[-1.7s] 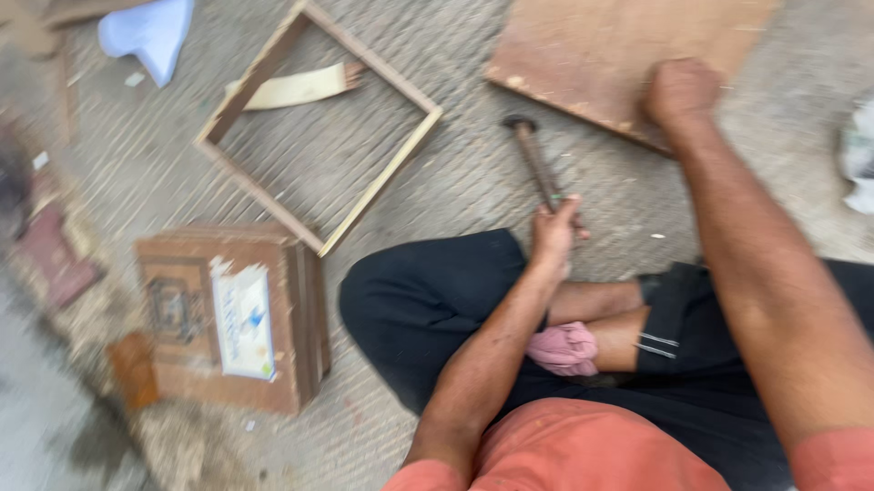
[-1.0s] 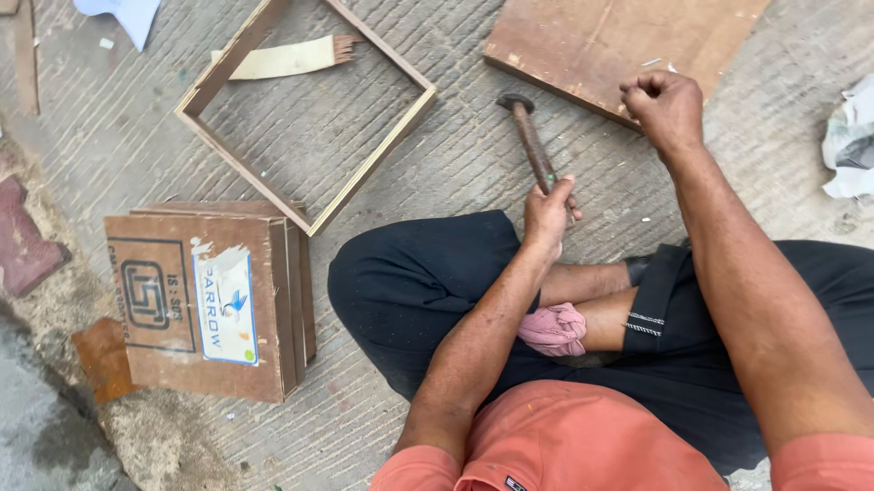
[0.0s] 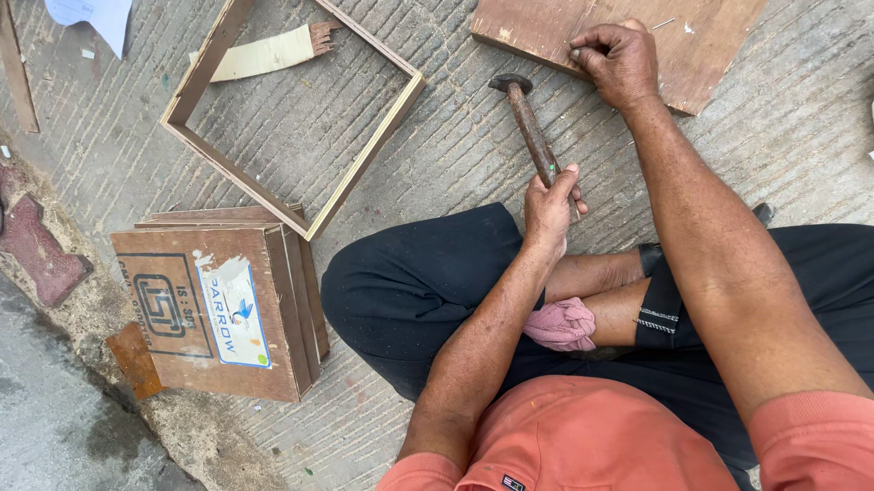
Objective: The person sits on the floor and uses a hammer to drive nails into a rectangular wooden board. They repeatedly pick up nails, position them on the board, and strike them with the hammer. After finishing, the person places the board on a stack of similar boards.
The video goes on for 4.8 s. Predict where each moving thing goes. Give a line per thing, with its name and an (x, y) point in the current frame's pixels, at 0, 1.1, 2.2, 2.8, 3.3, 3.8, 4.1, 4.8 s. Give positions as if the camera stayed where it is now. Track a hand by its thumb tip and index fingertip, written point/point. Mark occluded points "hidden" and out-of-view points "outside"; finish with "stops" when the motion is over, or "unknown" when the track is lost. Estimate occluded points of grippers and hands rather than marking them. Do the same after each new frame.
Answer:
hammer with a brown handle: (533, 135) (557, 114) (584, 98) (583, 116) (559, 104) (583, 117) (569, 123) (554, 145)
left hand: (574, 165)/(572, 178) (583, 181)/(568, 183) (598, 177)/(576, 167) (591, 165)/(572, 161) (585, 172)/(567, 171) (589, 172)/(569, 178) (590, 176)/(572, 179) (568, 184)/(567, 198)
right hand: (570, 51)/(575, 44) (576, 60)/(575, 31) (619, 50)/outside (627, 49)/outside (627, 50)/outside (628, 44)/outside (627, 49)/outside (618, 65)/(612, 38)

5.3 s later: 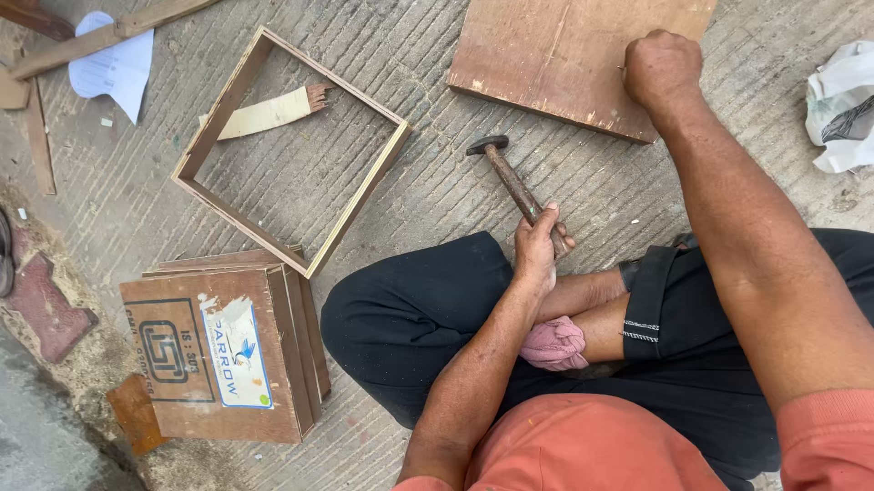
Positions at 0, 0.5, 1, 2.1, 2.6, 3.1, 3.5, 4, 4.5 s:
hammer with a brown handle: (515, 187) (510, 187) (507, 187) (505, 182) (501, 180) (500, 176) (508, 132) (508, 128) (483, 135)
small steel nail: (624, 68) (590, 81) (554, 94) (499, 81) (492, 87) (496, 92) hidden hidden hidden
left hand: (552, 205)/(554, 214) (548, 201)/(552, 208) (549, 203)/(549, 211) (548, 201)/(547, 209) (548, 199)/(549, 208) (549, 202)/(541, 206) (533, 181)/(520, 180) (533, 181)/(516, 175) (516, 178)/(511, 181)
right hand: (634, 64)/(642, 65) (632, 74)/(631, 73) (570, 96)/(561, 89) (507, 80)/(506, 75) (501, 87)/(503, 82) (503, 96)/(502, 89) (511, 92)/(505, 64) (512, 89)/(506, 62) (508, 110)/(509, 67)

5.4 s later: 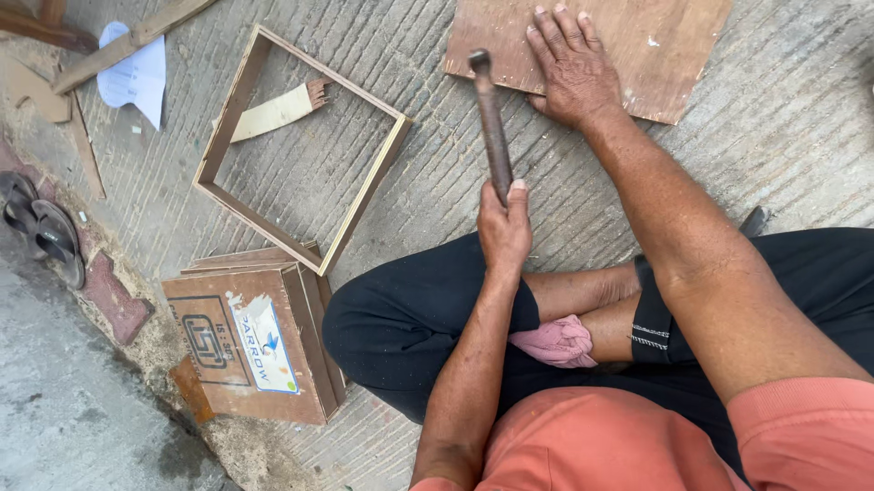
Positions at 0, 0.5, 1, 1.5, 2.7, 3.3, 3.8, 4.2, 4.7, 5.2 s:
hammer with a brown handle: (493, 131) (493, 131) (509, 138) (492, 139) (526, 159) (525, 157) (512, 157) (512, 157) (509, 157) (525, 164)
left hand: (519, 183)/(509, 178) (527, 192)/(511, 182) (526, 188)/(520, 193) (526, 183)/(519, 189) (558, 191)/(552, 197) (563, 191)/(551, 198) (553, 190)/(546, 198) (554, 192)/(547, 199) (554, 201)/(543, 204) (573, 218)/(554, 216)
right hand: (529, 100)/(530, 28) (530, 101)/(532, 28) (533, 104)/(532, 28) (535, 104)/(533, 28) outside outside unknown

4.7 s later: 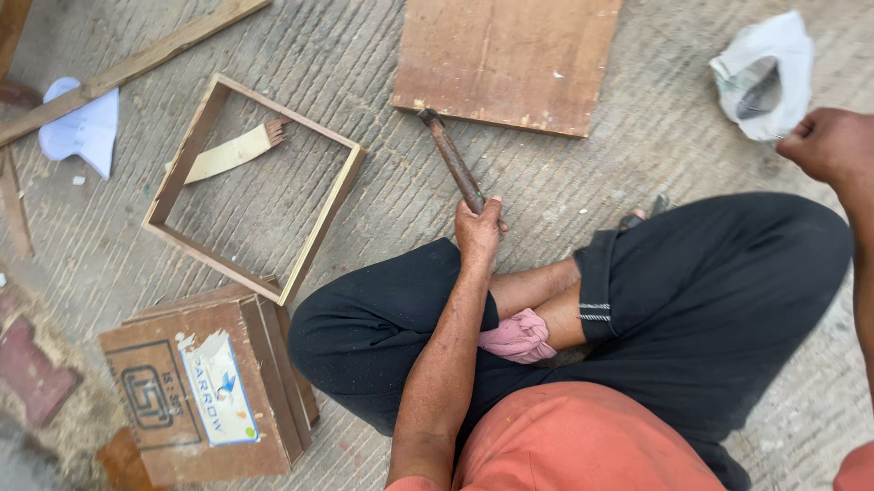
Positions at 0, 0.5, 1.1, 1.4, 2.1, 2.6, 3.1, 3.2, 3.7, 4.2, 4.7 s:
hammer with a brown handle: (455, 162) (469, 163) (506, 153) (470, 155) (429, 157) (317, 185) (271, 167) (278, 168) (334, 145) (351, 146) (368, 136)
small steel nail: hidden (784, 134) (542, 229) (528, 213) (485, 198) (420, 109) (411, 104) (409, 103) (402, 98) (402, 102) hidden
left hand: (498, 197)/(489, 202) (515, 206)/(499, 208) (536, 223)/(521, 208) (518, 211)/(504, 197) (483, 196)/(471, 183) (368, 235)/(359, 220) (314, 224)/(299, 217) (316, 226)/(301, 219) (336, 203)/(332, 196) (350, 202)/(346, 200) (365, 185)/(361, 194)
right hand: (772, 148)/(800, 143) (793, 125)/(790, 125) (550, 227)/(549, 217) (532, 218)/(530, 207) (488, 199)/(489, 193) (425, 104)/(422, 105) (413, 96)/(420, 93) (414, 97)/(421, 94) (405, 97)/(406, 97) stops

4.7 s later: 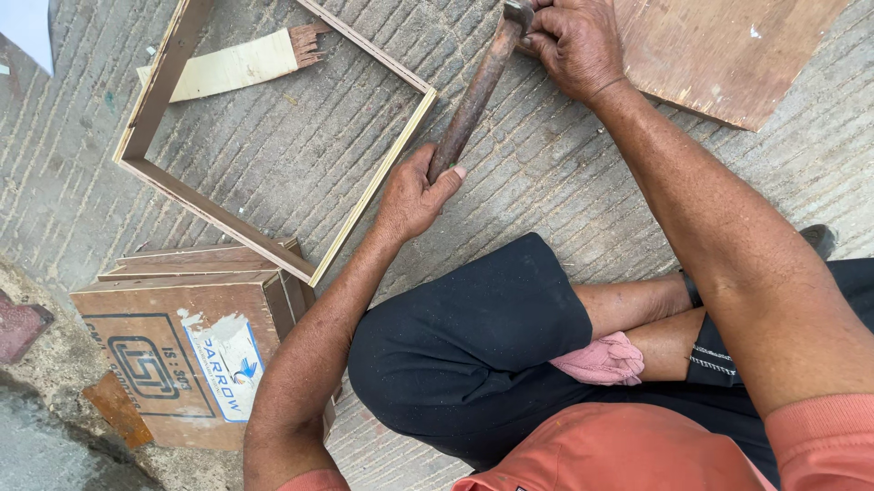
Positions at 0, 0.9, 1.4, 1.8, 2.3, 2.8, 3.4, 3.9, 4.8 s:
hammer with a brown handle: (472, 95) (494, 73) (525, 74) (523, 67) (526, 54) (514, 31) (536, 61) (530, 28) (666, 305)
rectangular plywood board: (690, 35) (690, 35) (690, 35) (690, 35) (690, 35) (690, 35) (690, 35) (690, 35) outside
left hand: (462, 171)/(445, 176) (462, 158)/(449, 156) (468, 155)/(452, 153) (461, 151)/(451, 159) (464, 149)/(446, 146) (457, 151)/(449, 146) (467, 152)/(446, 143) (445, 138)/(430, 147) (584, 192)/(560, 178)
right hand: (530, 43)/(535, 37) (534, 42)/(533, 20) (569, 12)/outside (573, 10)/outside (572, 10)/outside (573, 10)/outside (569, 10)/outside (551, 28)/outside (703, 186)/(687, 159)

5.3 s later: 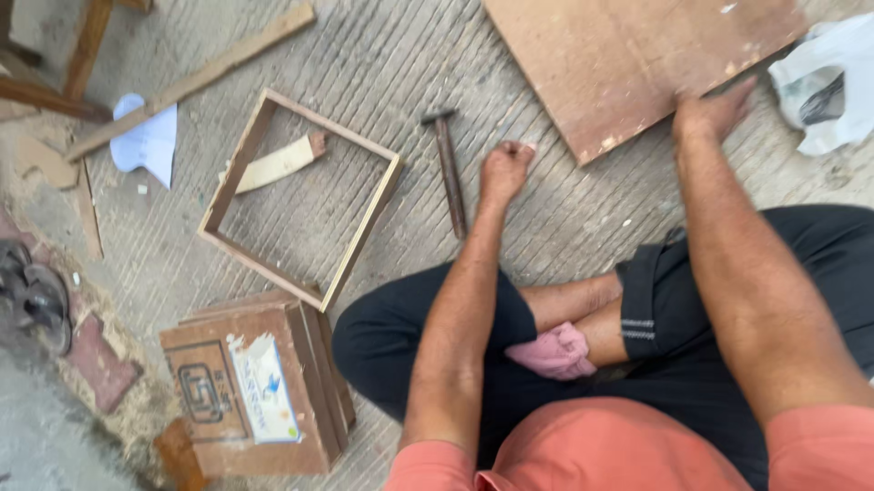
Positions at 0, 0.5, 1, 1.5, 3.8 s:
hammer with a brown handle: (449, 170) (449, 170) (449, 170) (449, 170) (447, 213)
rectangular plywood board: (635, 48) (629, 56) (569, 81) (580, 69) (564, 86)
left hand: (538, 139)/(518, 137) (619, 144)/(604, 151) (567, 122)/(561, 140) (574, 121)/(566, 134) (437, 233)/(438, 186)
right hand: (675, 87)/(763, 69) (686, 88)/(738, 48) (621, 117)/(674, 55) (631, 118)/(661, 60) (784, 90)/(790, 85)

